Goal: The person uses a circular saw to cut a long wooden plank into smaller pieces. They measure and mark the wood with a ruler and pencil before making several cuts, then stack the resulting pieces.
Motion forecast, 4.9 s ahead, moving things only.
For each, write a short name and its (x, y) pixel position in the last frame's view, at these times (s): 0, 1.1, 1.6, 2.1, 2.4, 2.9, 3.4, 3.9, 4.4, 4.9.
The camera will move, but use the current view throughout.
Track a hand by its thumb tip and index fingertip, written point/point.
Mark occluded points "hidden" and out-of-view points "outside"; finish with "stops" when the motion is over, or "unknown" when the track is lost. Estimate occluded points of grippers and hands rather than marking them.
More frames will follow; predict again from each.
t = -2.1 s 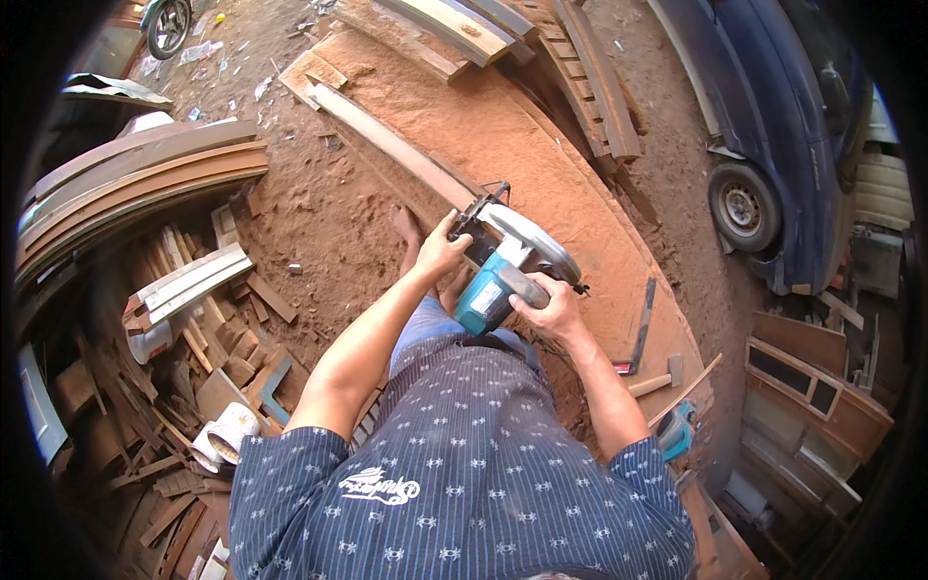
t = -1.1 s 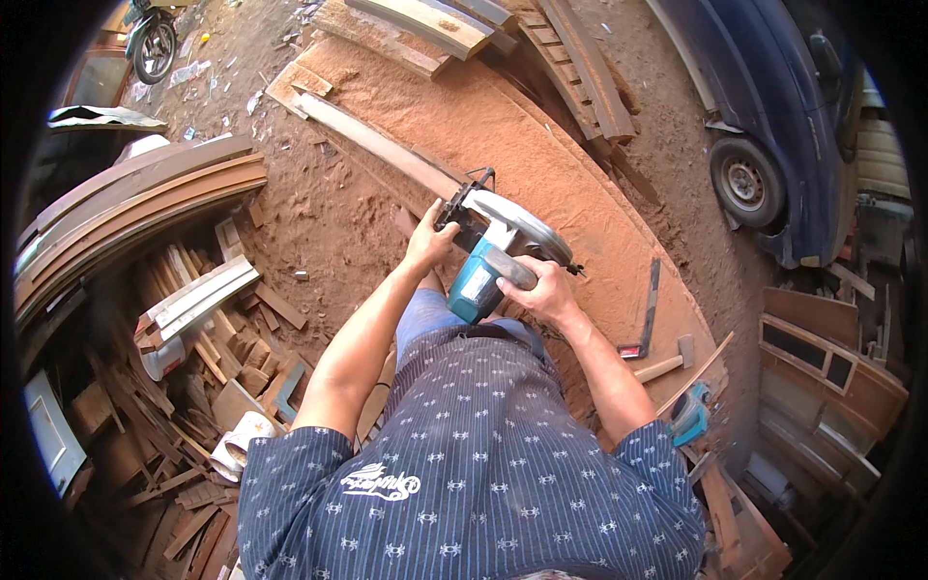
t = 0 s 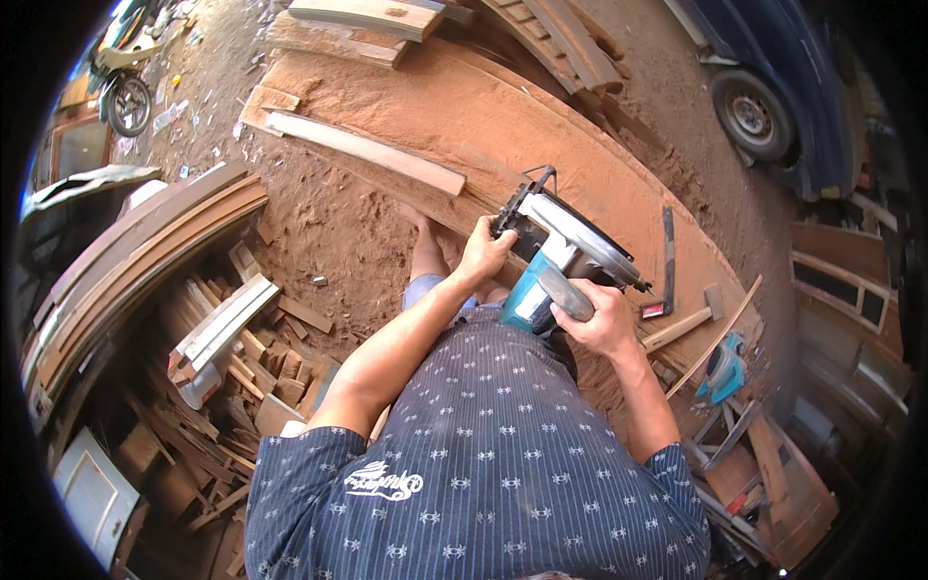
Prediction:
teal circular saw with wooden guide fence: (558, 261) (581, 217) (560, 196) (584, 189) (596, 192) (581, 213) (582, 211) (582, 206) (554, 200) (545, 193)
left hand: (512, 232)/(500, 225) (524, 181)/(499, 164) (541, 163)/(537, 143) (574, 204)/(567, 182) (610, 239)/(611, 221) (527, 117)/(530, 126) (543, 132)/(567, 159) (551, 129)/(557, 151) (518, 126)/(535, 139) (523, 124)/(531, 130)
right hand: (556, 309)/(566, 286) (600, 251)/(603, 243) (567, 229)/(574, 221) (604, 204)/(609, 193) (618, 191)/(616, 191) (613, 207)/(610, 197) (612, 204)/(608, 191) (621, 180)/(617, 174) (603, 180)/(584, 171) (592, 168)/(595, 163)

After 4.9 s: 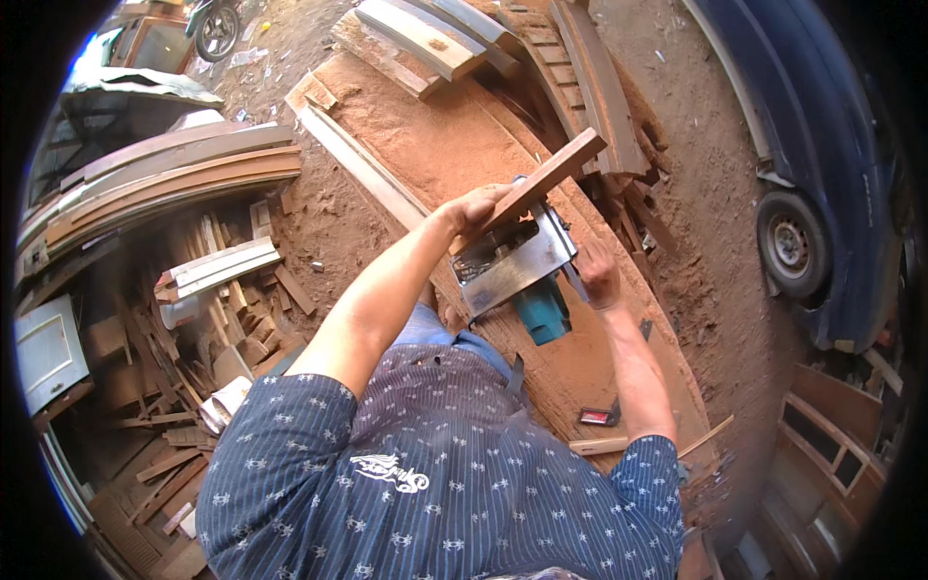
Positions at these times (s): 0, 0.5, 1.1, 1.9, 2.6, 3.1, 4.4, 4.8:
teal circular saw with wooden guide fence: (516, 270) (516, 271) (516, 274) (540, 282) (548, 289) stops
left hand: (519, 193)/(528, 201) (504, 185)/(517, 205) (509, 188)/(517, 203) (567, 216)/(573, 221) (578, 222)/(580, 226) (571, 213)/(576, 217) (582, 222)/(580, 230) (583, 225)/(581, 233)
right hand: (573, 259)/(577, 255) (574, 259)/(555, 250) (554, 257)/(555, 241) (599, 286)/(597, 263) (627, 296)/(614, 291) (612, 282)/(595, 271) (616, 289)/(602, 275) (615, 285)/(592, 268)

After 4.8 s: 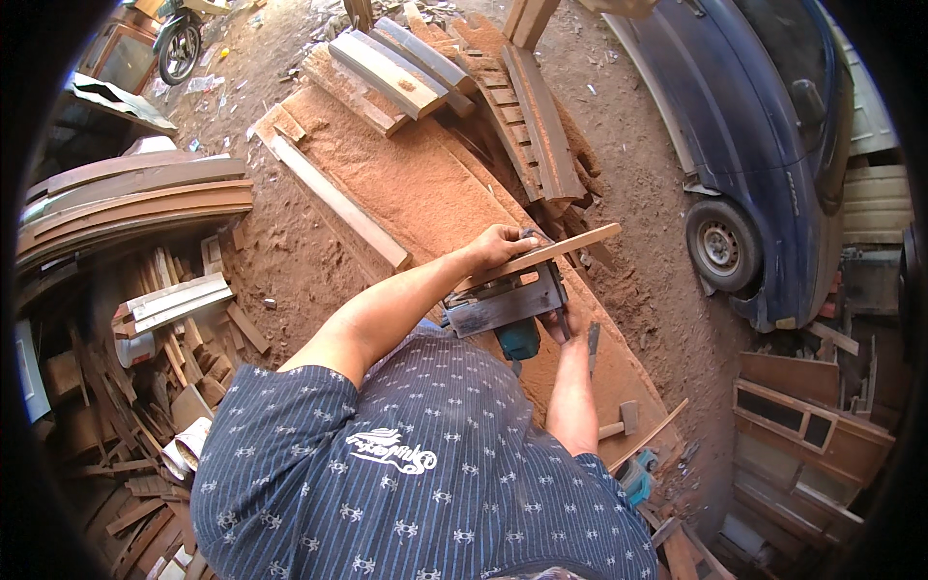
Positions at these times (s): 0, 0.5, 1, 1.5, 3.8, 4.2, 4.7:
teal circular saw with wooden guide fence: (506, 299) (505, 300) (505, 301) (504, 303) (511, 363) (460, 335) (440, 310)
left hand: (537, 242)/(534, 250) (538, 243)/(534, 253) (536, 242)/(536, 250) (535, 247)/(539, 250) (466, 344)/(516, 385) (393, 289)/(407, 295) (413, 279)/(406, 278)
right hand: (565, 293)/(543, 281) (565, 299)/(548, 283) (565, 302)/(546, 287) (560, 293)/(546, 299) (526, 423)/(532, 398) (464, 376)/(471, 363) (429, 343)/(442, 330)

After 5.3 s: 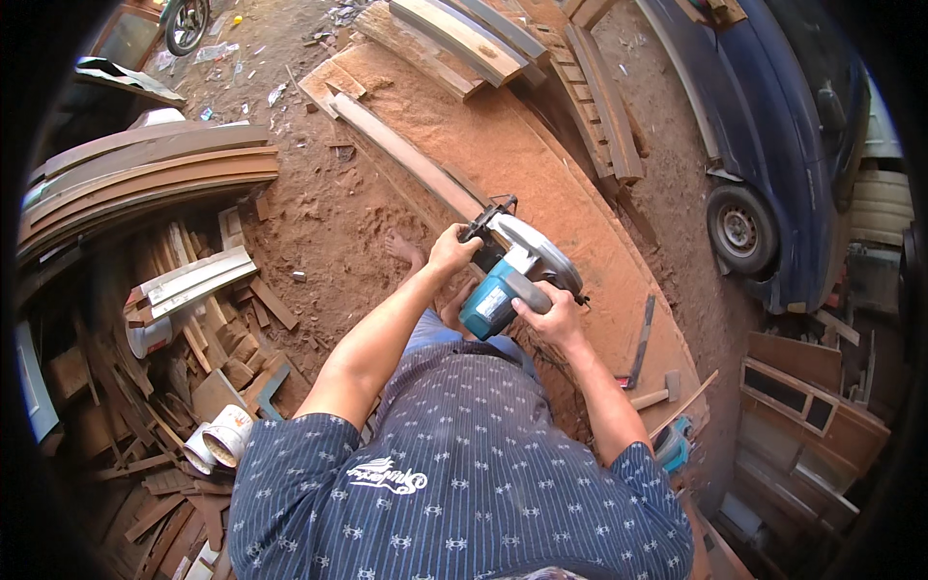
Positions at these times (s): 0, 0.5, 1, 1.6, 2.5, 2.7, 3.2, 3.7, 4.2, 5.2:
teal circular saw with wooden guide fence: (515, 271) (506, 266) (501, 260) (484, 248) (447, 226) (439, 219) (415, 200) (402, 188) (404, 192) (390, 176)
left hand: (479, 242)/(468, 230) (471, 236)/(465, 228) (465, 230)/(458, 223) (451, 220)/(444, 213) (417, 199)/(412, 194) (407, 191)/(404, 188) (380, 173)/(380, 171) (369, 164)/(371, 167) (378, 166)/(377, 162) (368, 158)/(367, 152)
right hand: (517, 302)/(525, 293) (505, 294)/(516, 286) (499, 284)/(511, 278) (482, 273)/(494, 266) (445, 250)/(456, 243) (432, 244)/(443, 236) (402, 223)/(415, 216) (386, 210)/(400, 203) (390, 209)/(404, 201) (376, 190)/(388, 186)

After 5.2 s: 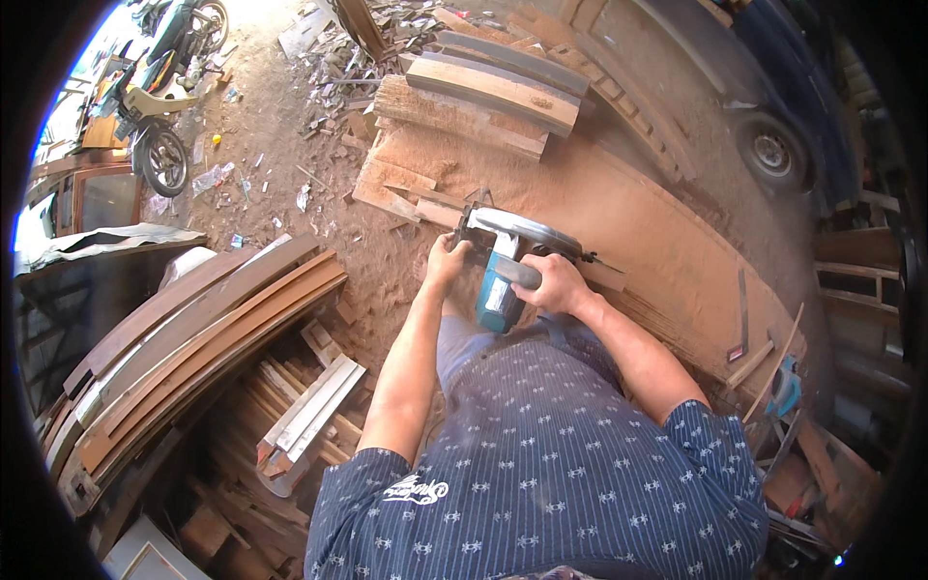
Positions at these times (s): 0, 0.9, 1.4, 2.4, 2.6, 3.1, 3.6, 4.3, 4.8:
teal circular saw with wooden guide fence: (508, 258) (477, 249) (459, 241) (437, 235) (432, 232) (435, 228) (695, 317) (728, 371) (719, 365)
long wooden plank: (447, 216) (447, 216) (447, 216) (447, 216) (447, 216) (447, 216) (447, 216) (536, 251) (586, 266)
left hand: (468, 244)/(457, 235) (442, 233)/(432, 225) (424, 226)/(416, 221) (405, 220)/(397, 216) (399, 218)/(394, 215) (397, 216)/(390, 209) (602, 276)/(584, 241) (604, 289)/(620, 253) (548, 263)/(558, 223)
right hand: (519, 286)/(525, 276) (483, 275)/(490, 264) (462, 268)/(472, 254) (437, 259)/(446, 246) (429, 259)/(440, 245) (438, 260)/(444, 245) (692, 354)/(695, 339) (720, 399)/(722, 389) (719, 390)/(719, 384)

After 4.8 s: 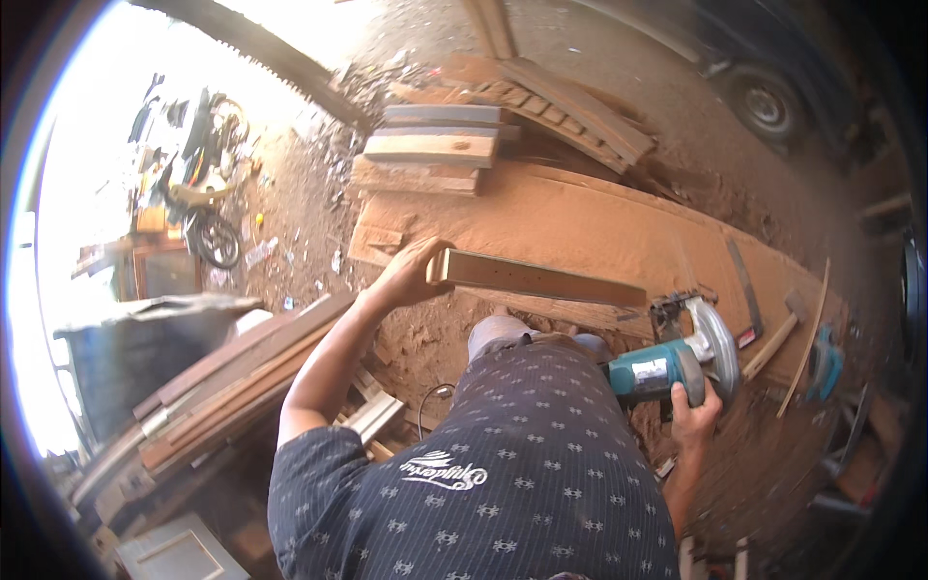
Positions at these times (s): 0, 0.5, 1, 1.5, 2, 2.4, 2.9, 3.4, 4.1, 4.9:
teal circular saw with wooden guide fence: (677, 357) (651, 359) (640, 387) (638, 356) (627, 336) (620, 333) (629, 322) (639, 295) (608, 282) (590, 280)
long wooden plank: (536, 280) (536, 252) (543, 257) (496, 259) (495, 257) (488, 254) (477, 253) stops
left hand: (451, 285)/(451, 251) (489, 290)/(488, 253) (522, 270)/(526, 230) (467, 258)/(475, 242) (465, 260)/(475, 246) (454, 257)/(461, 243) (517, 275)/(507, 249) (600, 280)/(596, 291) (568, 277)/(540, 274) (550, 277)/(544, 274)
right hand: (678, 385)/(685, 379) (652, 393)/(661, 388) (630, 425)/(641, 423) (628, 393)/(648, 385) (625, 371)/(637, 366) (617, 369)/(634, 361) (629, 358)/(642, 346) (661, 322)/(661, 306) (624, 303)/(625, 290) (602, 301)/(603, 289)

